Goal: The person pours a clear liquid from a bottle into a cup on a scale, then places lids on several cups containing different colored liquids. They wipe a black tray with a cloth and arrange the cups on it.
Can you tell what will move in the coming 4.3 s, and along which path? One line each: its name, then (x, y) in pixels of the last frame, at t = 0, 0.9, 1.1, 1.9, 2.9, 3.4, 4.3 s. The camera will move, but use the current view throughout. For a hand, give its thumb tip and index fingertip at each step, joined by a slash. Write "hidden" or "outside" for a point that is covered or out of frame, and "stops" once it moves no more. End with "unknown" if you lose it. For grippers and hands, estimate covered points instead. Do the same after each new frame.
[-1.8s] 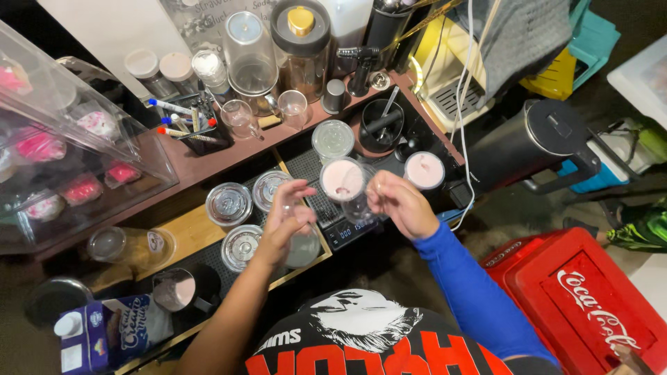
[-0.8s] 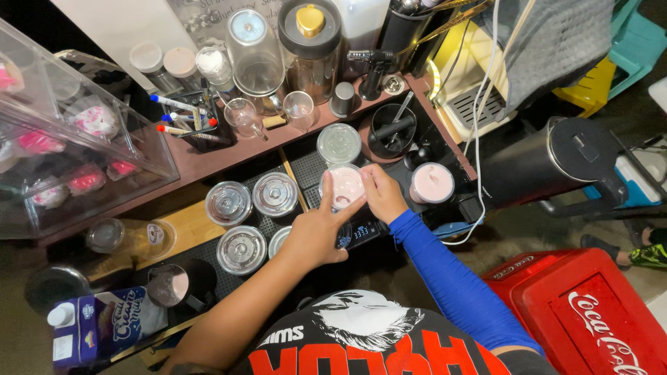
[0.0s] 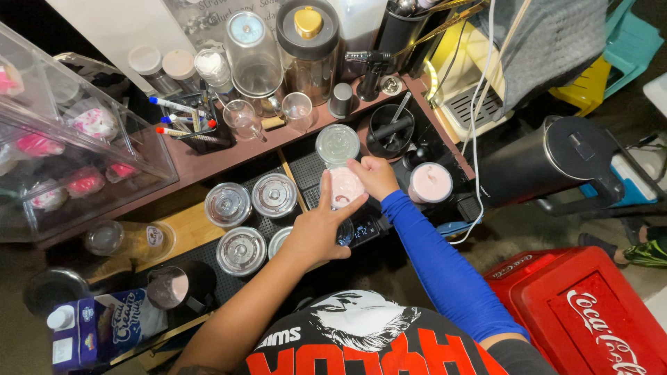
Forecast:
left hand: (341, 256)/(367, 197) (435, 226)/(439, 170) (442, 208)/(431, 154) (446, 194)/(436, 158) (410, 197)/(399, 185) (432, 198)/(441, 209) outside
right hand: (349, 162)/(366, 177) (432, 208)/(431, 207) (437, 186)/(435, 184) (444, 185)/(436, 183) (439, 194)/(436, 188) (478, 231)/(495, 212) outside

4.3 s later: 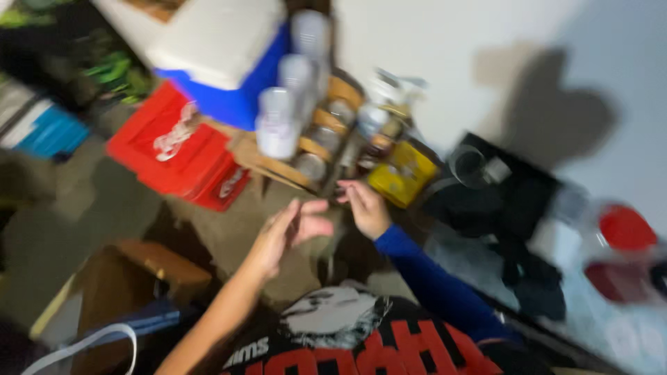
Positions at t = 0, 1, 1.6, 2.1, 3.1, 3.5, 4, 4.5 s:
small white box: hidden (554, 241) (604, 308) stops
small clear plastic container: (570, 204) (570, 204) (570, 204) (562, 204) (575, 274) stops
flat black case: hidden (521, 214) (521, 214) (521, 214) (517, 218) (634, 344) (628, 336) (630, 335)
black smartphone: hidden hidden (477, 203) (482, 208) (481, 203) (517, 239) (500, 263) (429, 214)
left hand: (295, 207)/(323, 208) (468, 224)/(463, 225) (481, 214)/(472, 208) (478, 227)/(480, 192) (488, 220)/(479, 185) (530, 248)/(513, 212) (512, 265)/(497, 244) (435, 217)/(428, 203)
right hand: (351, 193)/(342, 186) (531, 245)/(582, 252) (583, 305)/(625, 311) (541, 208)/(587, 200) (527, 238)/(529, 242) (627, 360)/(627, 368) (650, 350)/(656, 354) (469, 251)/(464, 237)

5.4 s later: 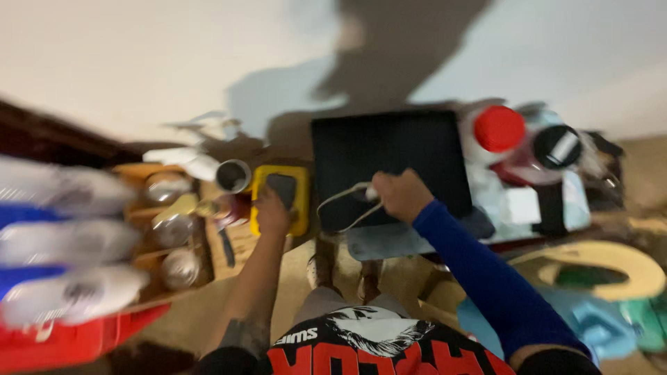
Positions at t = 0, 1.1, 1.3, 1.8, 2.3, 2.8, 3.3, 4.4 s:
black rectangular tray: (390, 167) (385, 201) (354, 196) (396, 223) (426, 209) (436, 196) (427, 215) outside
black cleaning cloth: (474, 224) (474, 224) (474, 224) (474, 224) (497, 227) (562, 217) (415, 360) (329, 327)
white charger with cable: (369, 192) (380, 225) (382, 230) hidden hidden hidden hidden (433, 251)
left hand: (296, 210)/(265, 184) (305, 220)/(312, 228) (297, 232)/(305, 237) (316, 250)/(321, 253) (325, 237)/(337, 238) (310, 250)/(304, 230) (294, 297)/(290, 269) outside
right hand: (380, 192)/(382, 190) (428, 246)/(427, 242) (398, 236)/(402, 235) (410, 240)/(406, 229) (431, 246)/(427, 233) (472, 222)/(465, 207) (347, 331)/(325, 303) (299, 308)/(304, 260)

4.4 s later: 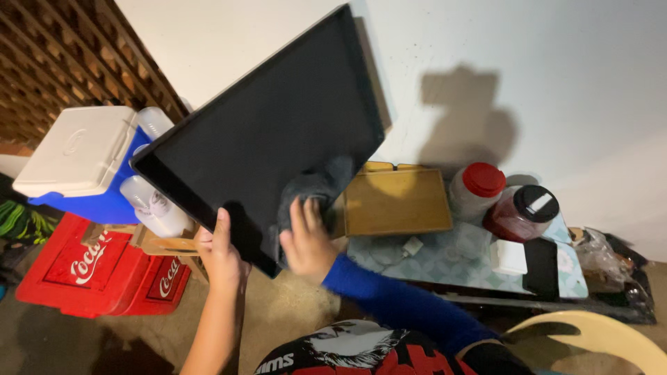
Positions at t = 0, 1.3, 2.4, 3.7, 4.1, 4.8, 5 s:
black rectangular tray: (266, 141) (301, 187) (202, 140) (242, 112) (259, 140) (346, 190) (306, 176)
black cleaning cloth: (311, 196) (359, 102) (311, 156) (229, 230) (371, 171) (457, 192) (494, 213)
left hand: (224, 212)/(229, 223) (270, 242)/(270, 243) (171, 229)/(172, 227) (193, 221)/(190, 232) (222, 231)/(221, 236) (283, 245)/(282, 253) (253, 236)/(256, 242)
right hand: (294, 224)/(307, 190) (333, 143)/(335, 120) (315, 183)/(304, 174) (246, 244)/(238, 236) (385, 118)/(402, 104) (471, 164)/(476, 151) (504, 200)/(511, 188)

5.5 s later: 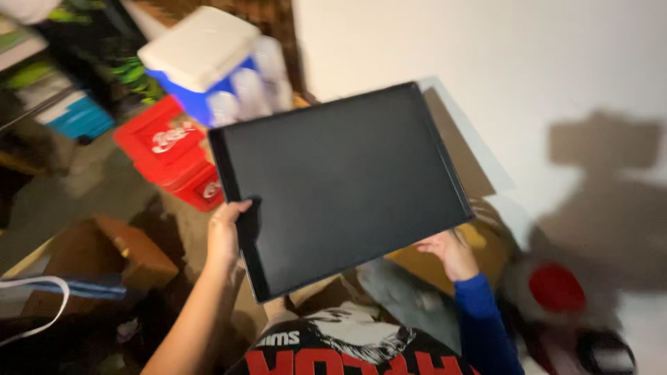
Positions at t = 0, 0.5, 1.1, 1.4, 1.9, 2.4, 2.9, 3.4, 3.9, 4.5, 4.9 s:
black rectangular tray: (339, 187) (115, 22) (185, 46) (199, 51) (203, 57) (203, 47) (206, 51) (212, 43) (208, 38) (197, 50) (197, 50)
left hand: (242, 205)/(247, 206) (62, 86)/(74, 86) (168, 88)/(168, 95) (153, 76)/(176, 81) (144, 70)/(171, 78) (134, 48)/(158, 55) (134, 46)/(154, 58) (150, 67)/(147, 69) (150, 65)/(147, 73) (236, 163)/(245, 179) (231, 164)/(240, 176)
right hand: (442, 225)/(431, 223) (225, 56)/(222, 37) (250, 15)/(260, 11) (256, 22)/(274, 11) (257, 34)/(275, 21) (264, 40)/(286, 28) (275, 40)/(286, 41) (289, 40)/(293, 38) (280, 33)/(291, 41) (322, 97)/(331, 99) (313, 109)/(317, 108)

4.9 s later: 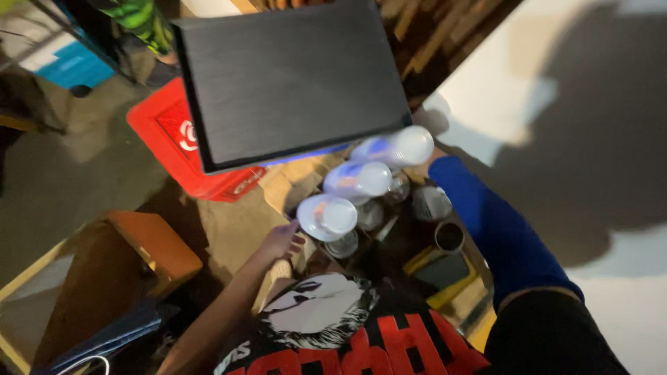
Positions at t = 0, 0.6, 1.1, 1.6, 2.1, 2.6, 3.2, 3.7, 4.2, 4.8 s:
red syrup bottle with gold pump: hidden (390, 286) (372, 267) (365, 271) (379, 317) (334, 355) outside outside outside hidden
left hand: (295, 220)/(301, 229) (291, 225)/(296, 235) (291, 225)/(295, 234) (288, 228)/(289, 228) (276, 225)/(281, 232) (343, 334)/(342, 323) outside outside outside (313, 282)/(314, 277)
right hand: (403, 157)/(406, 153) (416, 243)/(418, 245) (369, 286)/(386, 253) (360, 286)/(376, 261) (350, 291)/(359, 277) (286, 318)/(298, 302) (316, 366)/(328, 346) outside outside (444, 291)/(442, 288)

